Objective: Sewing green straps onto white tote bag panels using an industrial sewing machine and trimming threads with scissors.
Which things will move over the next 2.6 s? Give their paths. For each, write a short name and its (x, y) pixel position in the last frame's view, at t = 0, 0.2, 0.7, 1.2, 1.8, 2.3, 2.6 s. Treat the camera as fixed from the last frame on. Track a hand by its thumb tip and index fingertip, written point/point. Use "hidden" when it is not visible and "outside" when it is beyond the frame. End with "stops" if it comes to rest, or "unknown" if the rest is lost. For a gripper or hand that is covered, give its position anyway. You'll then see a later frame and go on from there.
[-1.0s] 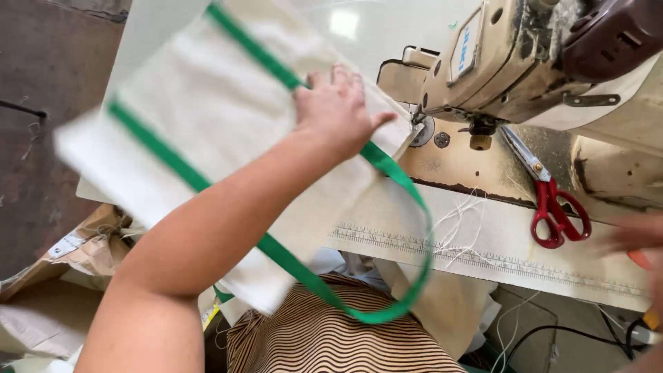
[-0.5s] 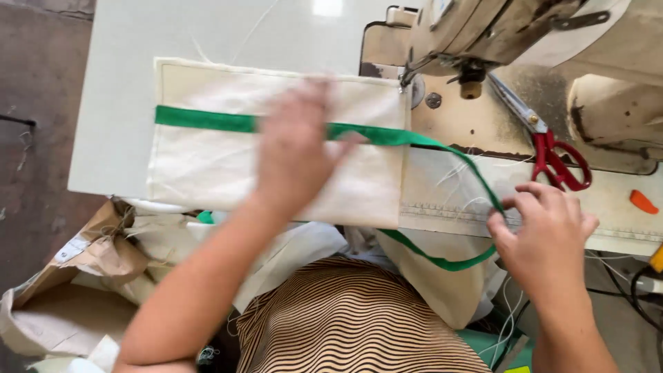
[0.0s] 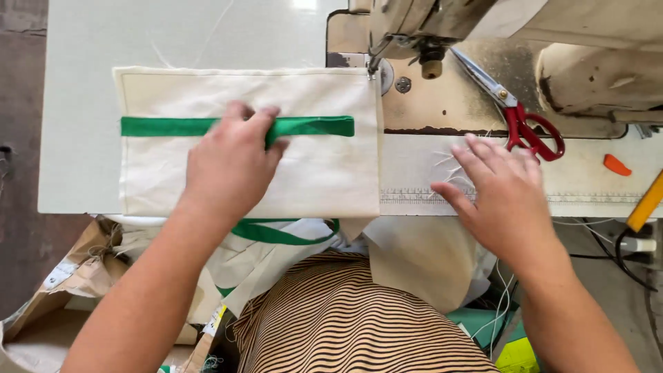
white tote bag with green straps: (251, 174) (253, 174) (250, 154) (245, 119) (252, 120) (248, 85) (249, 63)
left hand: (286, 143)/(275, 113) (331, 145)/(321, 96) (333, 135)/(319, 80) (335, 88)/(321, 29) (362, 216)/(362, 166) (366, 194)/(361, 132) (368, 170)/(363, 106)
right hand: (436, 187)/(454, 146) (371, 202)/(377, 161) (364, 194)/(369, 154) (361, 147)/(365, 105) (375, 234)/(370, 233) (372, 202)/(369, 198) (373, 187)/(371, 175)

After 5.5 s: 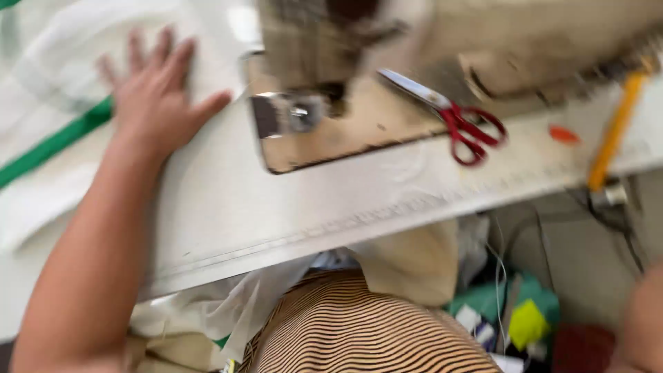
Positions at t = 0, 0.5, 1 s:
right hand: outside/(662, 118) (344, 337)/(355, 348) (470, 132)/(471, 113)

